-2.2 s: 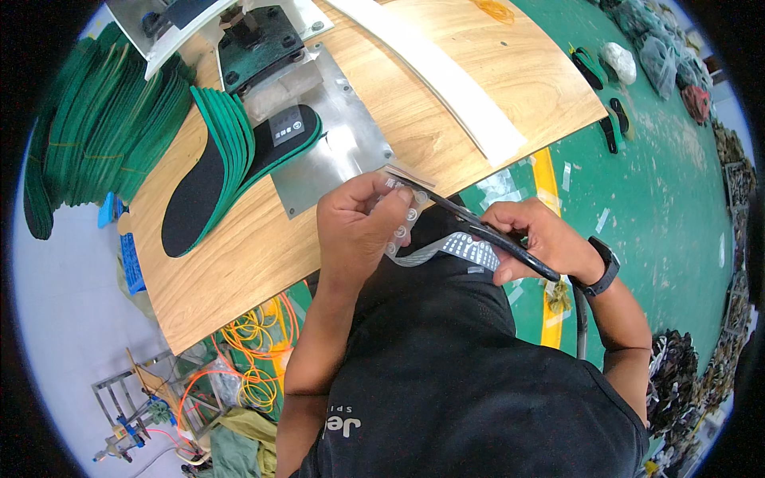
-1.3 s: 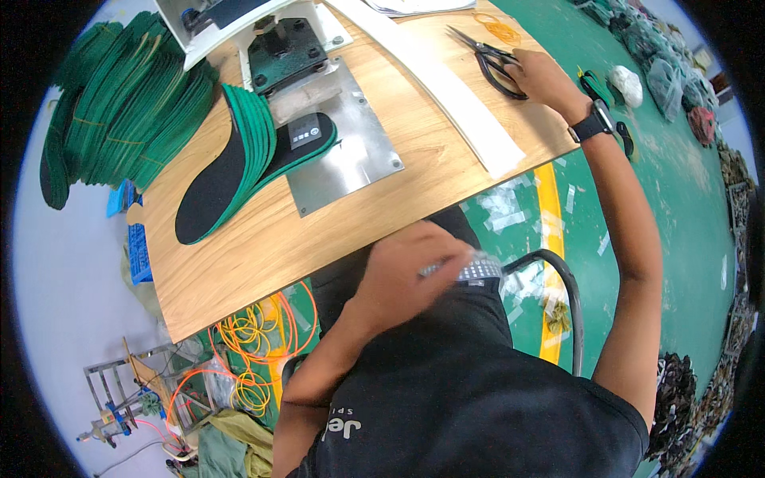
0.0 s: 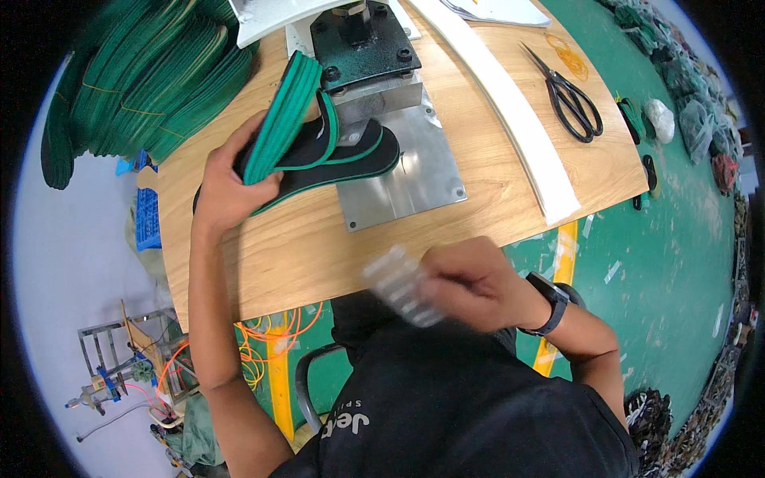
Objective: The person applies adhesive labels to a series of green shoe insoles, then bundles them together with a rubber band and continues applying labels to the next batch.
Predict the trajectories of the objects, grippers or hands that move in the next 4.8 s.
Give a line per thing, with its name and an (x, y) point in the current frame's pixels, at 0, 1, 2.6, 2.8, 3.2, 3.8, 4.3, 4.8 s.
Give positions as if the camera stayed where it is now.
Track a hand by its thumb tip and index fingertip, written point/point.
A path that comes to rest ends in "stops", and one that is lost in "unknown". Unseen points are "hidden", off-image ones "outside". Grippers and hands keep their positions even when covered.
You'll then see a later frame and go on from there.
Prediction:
clear printed label strip: (404, 287) (405, 224) (407, 232) (398, 240) (382, 239) (394, 232) (398, 231) (400, 234)
stack of green and black insoles: (285, 141) (255, 151) (305, 149) (302, 146) (287, 147) (251, 152) (264, 157) (263, 158)
left hand: (275, 175)/(268, 120) (257, 158)/(243, 133) (304, 179)/(280, 104) (304, 177)/(283, 103) (284, 171)/(275, 119) (250, 161)/(239, 142) (259, 160)/(248, 137) (262, 163)/(254, 129)
right hand: (426, 289)/(432, 291) (380, 153)/(393, 176) (386, 156)/(397, 185) (391, 199)/(393, 216) (386, 208)/(397, 231) (379, 160)/(395, 184) (379, 158)/(394, 178) (381, 157)/(392, 178)

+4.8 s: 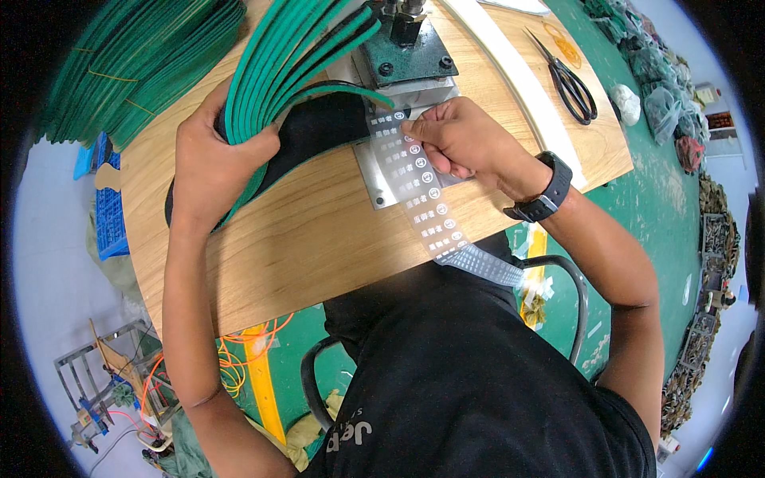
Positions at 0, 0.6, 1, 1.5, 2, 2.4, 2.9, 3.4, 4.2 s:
clear printed label strip: (426, 209) (426, 209) (422, 213) (434, 210) (438, 205) (439, 196) (441, 199) (487, 178) (474, 116)
stack of green and black insoles: (273, 119) (273, 112) (247, 115) (255, 111) (267, 112) (275, 115) (281, 111) (281, 150) (265, 239)
left hand: (272, 126)/(258, 87) (277, 127)/(259, 76) (254, 122)/(238, 100) (260, 112)/(243, 98) (276, 112)/(260, 91) (283, 114)/(268, 86) (290, 112)/(276, 73) (282, 191)/(254, 115) (254, 311)/(196, 240)
right hand: (404, 126)/(416, 150) (419, 143)/(430, 171) (427, 148)/(434, 174) (435, 148)/(438, 172) (438, 153)/(444, 177) (438, 152)/(444, 177) (443, 154)/(447, 179) (489, 92)/(483, 107) (303, 254)/(270, 209)

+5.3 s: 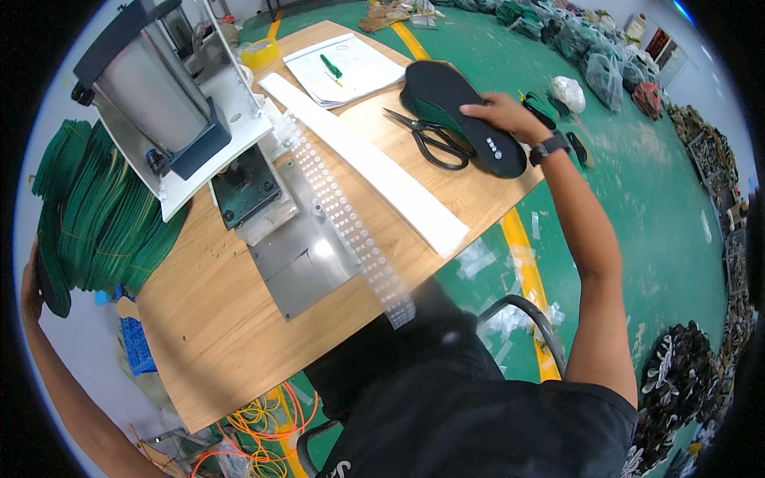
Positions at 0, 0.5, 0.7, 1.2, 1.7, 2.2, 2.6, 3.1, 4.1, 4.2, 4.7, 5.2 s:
black scissors: (428, 135) (428, 135) (428, 135) (409, 129) (386, 131) stops
stack of green and black insoles: (51, 257) (56, 297) (59, 316) (77, 373) (176, 348) (252, 352) (131, 388) (250, 349) (254, 344) (256, 345) (257, 346) (268, 348)
yellow rubber band: hidden hidden hidden (66, 370) (205, 354) (289, 415) (341, 412) (250, 308) (307, 270) (307, 271) (320, 273) (330, 259)
right hand: (466, 101)/(471, 101) (476, 143)/(495, 107) (483, 153)/(495, 105) (420, 155)/(421, 134) (255, 360)/(219, 349) (327, 426)/(338, 412) (355, 438)/(326, 431) (278, 362)/(252, 337) (312, 331)/(281, 282) (313, 332)/(280, 284) (324, 324)/(289, 282) (324, 312)/(311, 269)

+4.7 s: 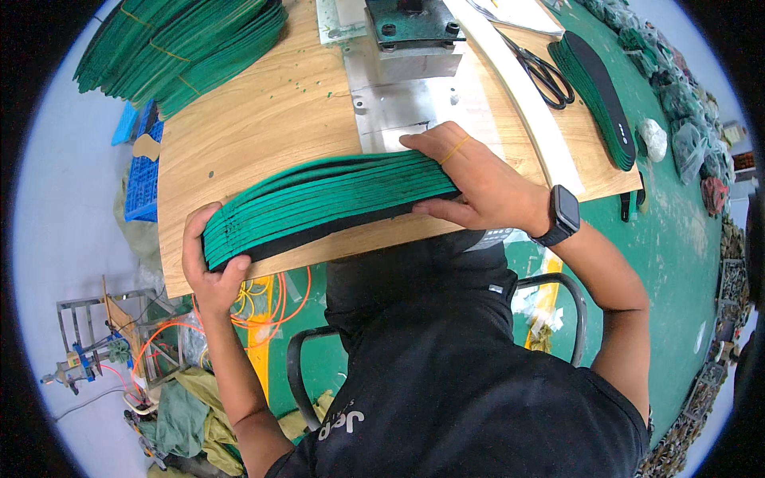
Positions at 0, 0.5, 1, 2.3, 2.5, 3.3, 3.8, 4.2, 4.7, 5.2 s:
stack of green and black insoles: (329, 201) (343, 209) (350, 205) (345, 158) (341, 137) (340, 118) (329, 113) stops
yellow rubber band: (454, 148) (476, 139) (480, 149) (485, 107) (487, 94) (480, 81) (515, 75) (587, 69) (206, 362) (364, 185)
left hand: (250, 252)/(213, 205) (233, 212)/(222, 180) (206, 203)/(241, 176) (275, 219)/(224, 135) (275, 194)/(228, 110) (271, 162)/(232, 85) (252, 162)/(224, 100) (391, 282)/(383, 277) (464, 335)/(464, 336) (469, 365)/(464, 370)
right hand: (424, 208)/(411, 141) (441, 193)/(439, 141) (450, 180)/(450, 137) (441, 161)/(449, 96) (432, 136)/(448, 82) (424, 114)/(446, 81) (452, 112)/(469, 77) (534, 71)/(487, 3) (239, 437)/(219, 379) (551, 134)/(259, 120)

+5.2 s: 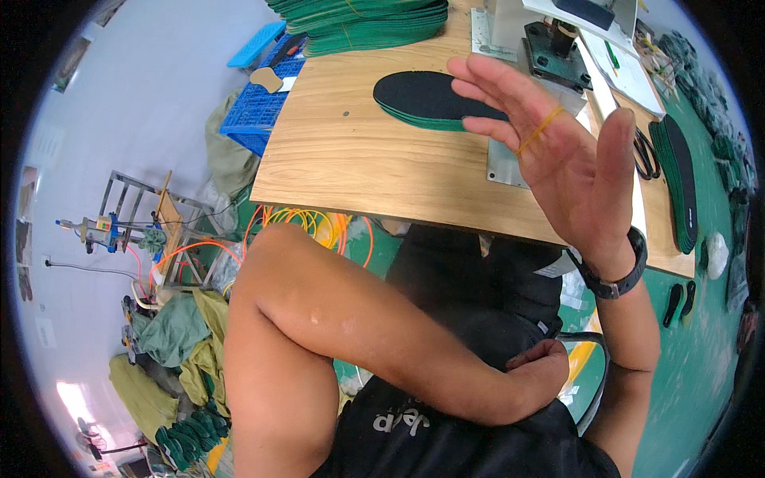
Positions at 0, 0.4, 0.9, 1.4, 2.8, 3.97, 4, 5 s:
clear printed label strip: (590, 216) (590, 216) (590, 216) (590, 216) (522, 208) (543, 164) (542, 164) (541, 175)
stack of green and black insoles: (448, 102) (448, 102) (448, 102) (448, 102) (448, 102) (483, 114) stops
yellow rubber band: (539, 131) (413, 232) (471, 261) hidden (548, 233) (565, 146) stops
left hand: (500, 377)/(496, 377) (515, 380)/(511, 379) (508, 371)/(510, 368) (504, 224)/(513, 213) (512, 187)/(515, 197) (489, 134)/(497, 87) stops
right hand: (640, 124)/(469, 72) (399, 275)/(380, 247) (443, 372)/(451, 315) (591, 189)/(595, 173) (510, 248)/(511, 235) (546, 133)/(536, 147) stops

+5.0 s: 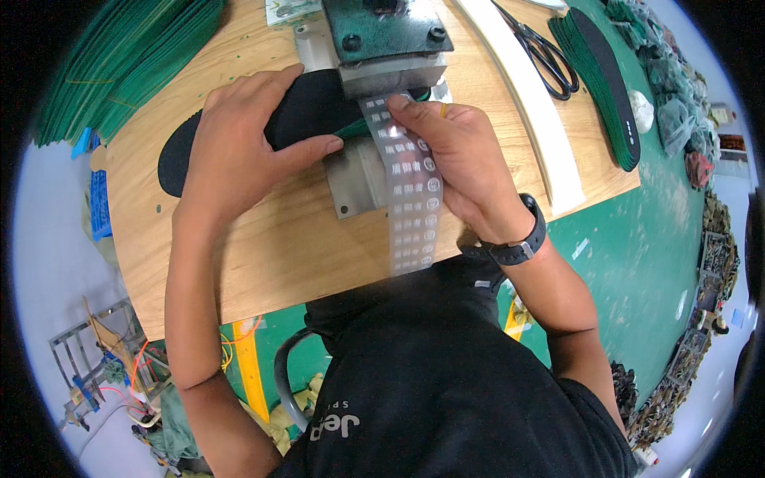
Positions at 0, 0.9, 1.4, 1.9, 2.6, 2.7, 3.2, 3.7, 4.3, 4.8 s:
clear printed label strip: (410, 182) (441, 176) (414, 168) (414, 176) (447, 176) (444, 171) (413, 173) (413, 184) (409, 175) (410, 185)
stack of green and black insoles: (299, 117) (290, 111) (289, 114) (293, 118) (297, 117) (291, 119) (284, 118) (295, 117) (277, 121) (285, 121)
left hand: (312, 141)/(297, 67) (249, 112)/(248, 115) (254, 120)/(257, 111) (262, 119)/(263, 109) (288, 121)/(278, 83) (259, 110)/(259, 85) (242, 102)/(249, 90) (316, 138)/(290, 86) (228, 101)/(236, 96) (256, 115)/(250, 97)
right hand: (400, 98)/(394, 129) (443, 139)/(432, 157) (410, 106)/(395, 126) (407, 102)/(394, 127) (450, 120)/(436, 139) (450, 124)/(439, 145) (407, 104)/(400, 129) (409, 102)/(399, 136) (413, 113)/(405, 139) (407, 111)/(399, 143)

